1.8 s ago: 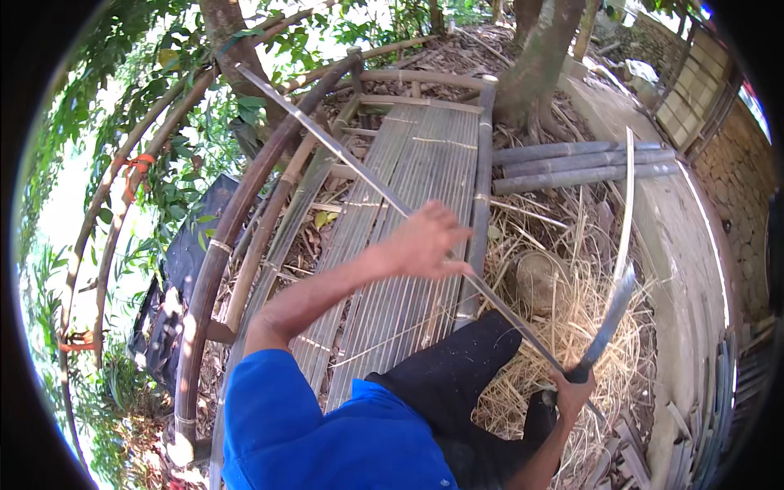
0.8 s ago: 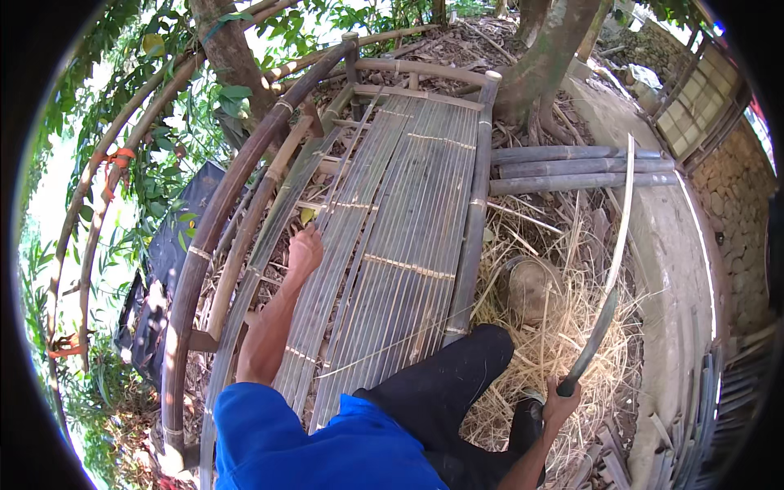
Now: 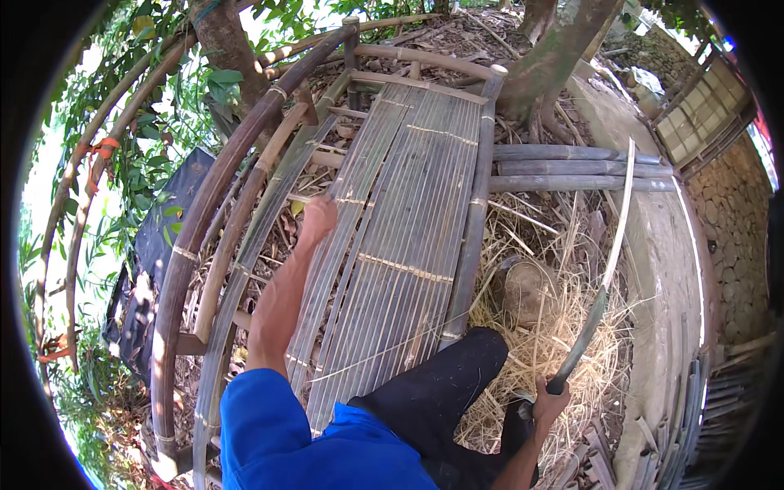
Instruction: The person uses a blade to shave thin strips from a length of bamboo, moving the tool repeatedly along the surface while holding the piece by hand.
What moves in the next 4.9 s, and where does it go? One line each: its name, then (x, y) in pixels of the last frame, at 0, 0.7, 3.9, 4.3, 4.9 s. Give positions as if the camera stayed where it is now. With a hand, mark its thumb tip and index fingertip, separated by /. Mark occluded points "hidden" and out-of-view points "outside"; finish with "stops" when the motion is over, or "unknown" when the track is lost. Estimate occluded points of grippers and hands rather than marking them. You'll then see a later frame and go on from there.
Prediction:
machete with black handle: (582, 341) (581, 362) (604, 385) (606, 392) (606, 407)
bamboo strip with pale inner face: hidden (274, 234) (722, 330) (716, 330) outside
left hand: (331, 207)/(328, 211) (294, 235)/(286, 235) unknown
right hand: (540, 377)/(549, 380) (537, 392)/(542, 398) (580, 406)/(584, 408) (582, 415)/(586, 417) (568, 446)/(578, 442)

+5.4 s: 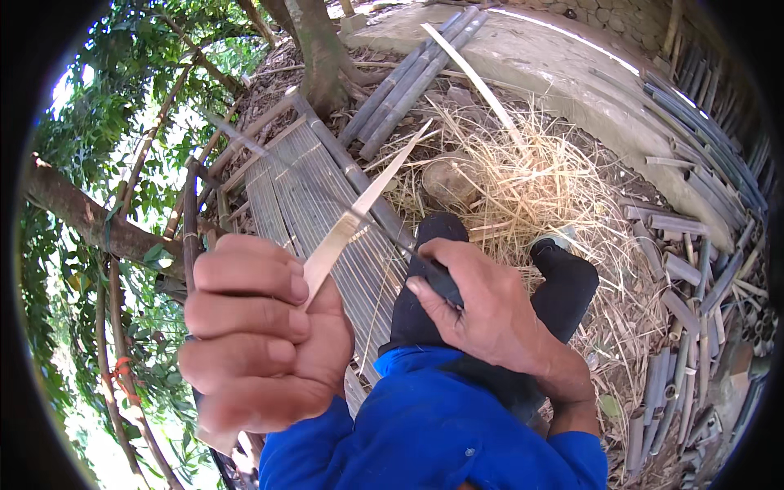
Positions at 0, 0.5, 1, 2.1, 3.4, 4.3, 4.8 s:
machete with black handle: (349, 211) (366, 203) (433, 156) (503, 150) (440, 105) (415, 95) (410, 0)
bamboo strip with pale inner face: (337, 241) (406, 243) (567, 221) (575, 151) (425, 85) (418, 61) outside
left hand: (219, 458)/(280, 354) outside/(332, 428) outside/(481, 424) (613, 337)/(542, 311) (408, 52)/(412, 81) (382, 23)/(390, 50) outside
right hand: (419, 286)/(432, 255) (446, 287)/(458, 262) (518, 279)/(543, 257) (525, 190)/(526, 182) (450, 131)/(450, 126) (442, 119)/(441, 110) (427, 15)/(439, 26)

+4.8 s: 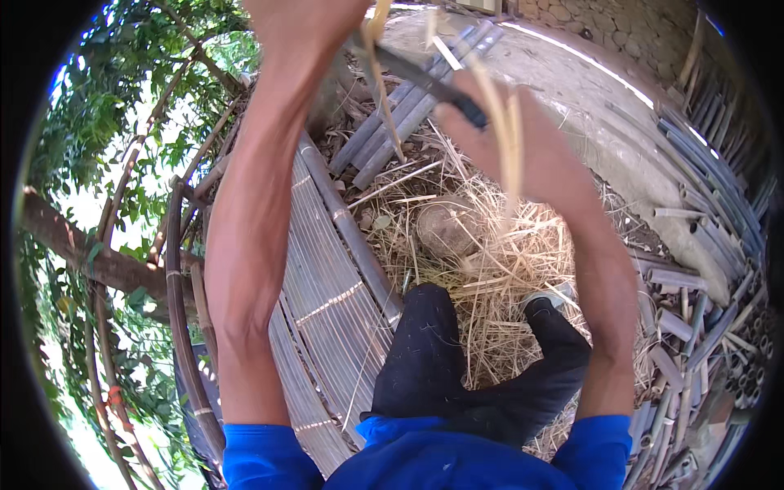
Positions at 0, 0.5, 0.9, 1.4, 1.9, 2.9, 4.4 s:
machete with black handle: (414, 76) (413, 115) (432, 130) (419, 191) (417, 192) (454, 226) (473, 237)
bamboo strip with pale inner face: (374, 67) (385, 122) (406, 125) (375, 132) (388, 111) (433, 188) (450, 200)
right hand: (439, 115)/(458, 126) (457, 163)/(464, 162) (448, 153)/(454, 151) (438, 209)/(446, 209) (424, 202)/(430, 200) (475, 273)/(486, 265) (484, 256)/(493, 252)

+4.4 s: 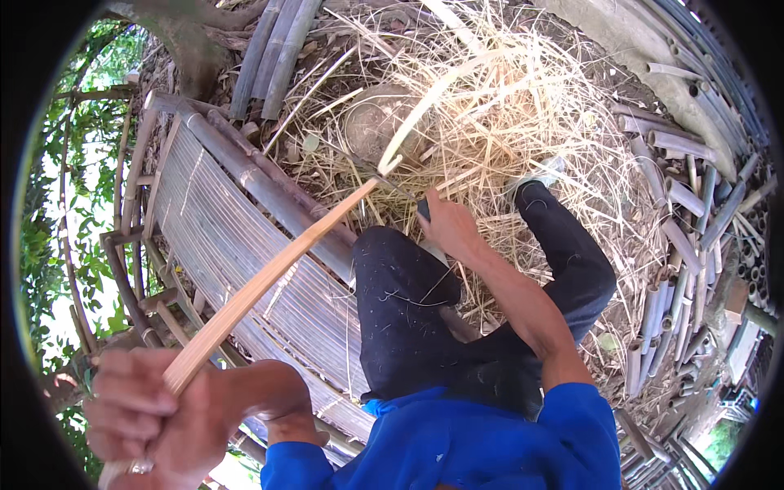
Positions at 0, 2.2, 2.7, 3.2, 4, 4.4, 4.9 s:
machete with black handle: (394, 187) (409, 124) (411, 118) (417, 132) (320, 301) (230, 404) (326, 282)
bamboo strip with pale inner face: (251, 292) hidden hidden hidden (204, 437) (231, 443) (232, 384)
right hand: (422, 212)/(435, 200) (411, 142)/(420, 135) (418, 135)/(427, 133) (424, 148)/(433, 146) (347, 336)/(357, 320) (318, 410)/(320, 404) (360, 306)/(367, 301)

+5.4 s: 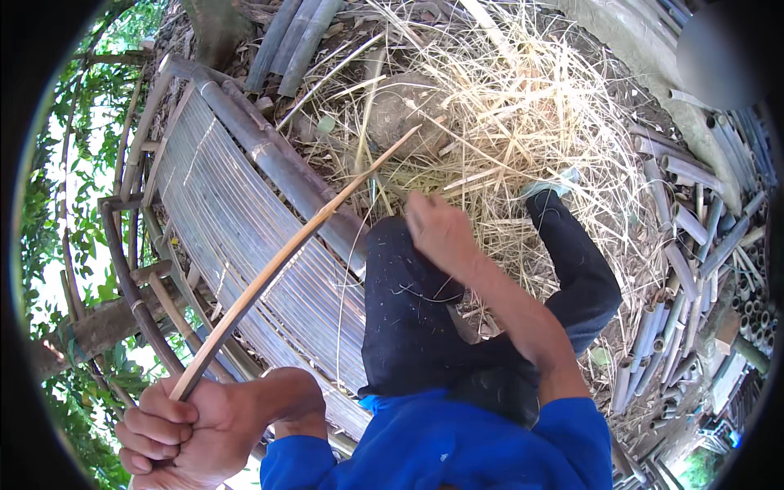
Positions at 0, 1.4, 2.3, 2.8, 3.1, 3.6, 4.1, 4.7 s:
machete with black handle: (394, 192) (265, 378) (350, 232) (440, 161) (438, 173) (240, 369) (389, 152) (283, 256)
bamboo strip with pale inner face: (260, 284) (268, 432) (265, 327) (273, 248) (257, 267) (246, 329) (259, 263) (236, 334)
left hand: outside/(153, 459) outside outside (146, 458)/(163, 427) (140, 468)/(140, 439) unknown
right hand: (411, 214)/(420, 211) (372, 397)/(375, 389) (385, 258)/(399, 251) (445, 174)/(449, 170) (443, 184)/(450, 178) (358, 360)/(352, 352) (418, 182)/(419, 173) (380, 297)/(391, 287)

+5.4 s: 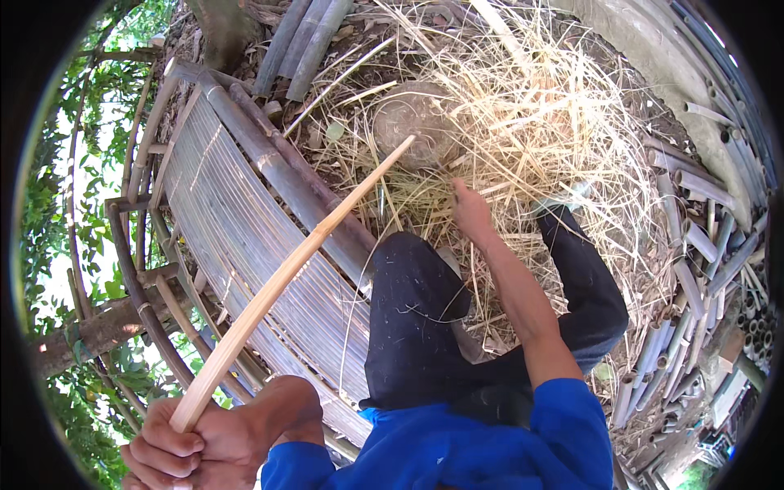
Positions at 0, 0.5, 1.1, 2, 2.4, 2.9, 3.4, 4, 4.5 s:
machete with black handle: (448, 171) (502, 182) (455, 444) (698, 329) (368, 446) (764, 214) (389, 439) (462, 351) (373, 432)
bamboo strip with pale inner face: (270, 292) (190, 39) (247, 480) (401, 406) (383, 443) (445, 437) (422, 425) (383, 434) (382, 423)
left hand: outside (254, 126)/(258, 77) outside/(271, 472) (345, 474)/(341, 457) (359, 485)/(373, 465) outside (380, 482)/(382, 459) (363, 477)/(372, 458) (364, 472)/(370, 452)
right hand: (452, 197)/(459, 189) (514, 244)/(523, 240) (479, 488)/(521, 443) (685, 418)/(675, 311) (407, 472)/(453, 452) (731, 320)/(695, 284) (426, 463)/(477, 442) (489, 412)/(518, 383) (415, 458)/(457, 434)

